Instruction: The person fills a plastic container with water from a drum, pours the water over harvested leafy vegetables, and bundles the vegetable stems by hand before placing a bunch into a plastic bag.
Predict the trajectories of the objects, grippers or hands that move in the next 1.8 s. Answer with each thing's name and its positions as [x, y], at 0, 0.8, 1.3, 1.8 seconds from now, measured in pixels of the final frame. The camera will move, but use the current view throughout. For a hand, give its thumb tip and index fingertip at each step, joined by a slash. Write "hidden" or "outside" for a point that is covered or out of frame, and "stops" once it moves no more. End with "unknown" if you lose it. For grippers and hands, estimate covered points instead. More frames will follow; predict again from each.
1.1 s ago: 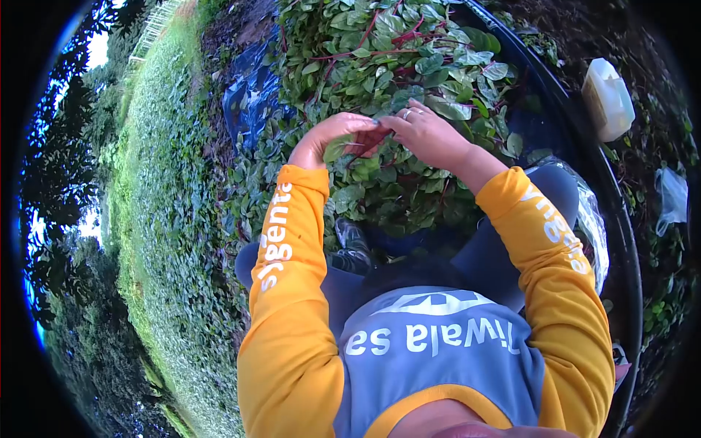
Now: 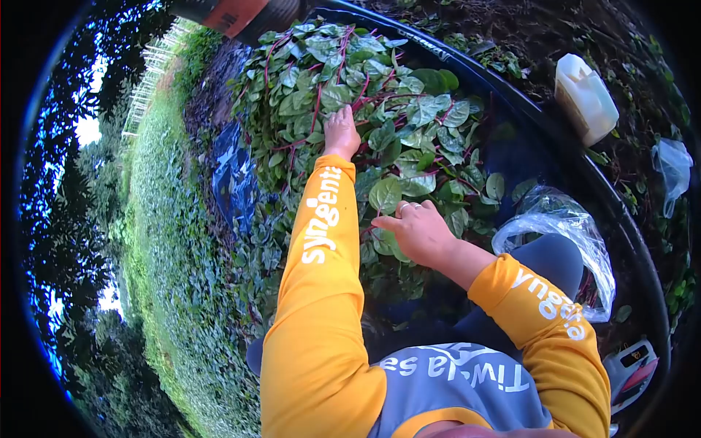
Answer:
bunch of red-stemmed leafy greens: [386, 228] [392, 250] [401, 246] [383, 249]
thin reddish vegetable stem: hidden [372, 154] [370, 141] [363, 224]
left hand: [350, 123]/[350, 104] [359, 181]/[356, 164] [367, 161]/[358, 152] [349, 249]/[352, 239]
right hand: [401, 231]/[379, 223] [412, 237]/[398, 232] [410, 225]/[403, 225] [394, 218]/[388, 214]

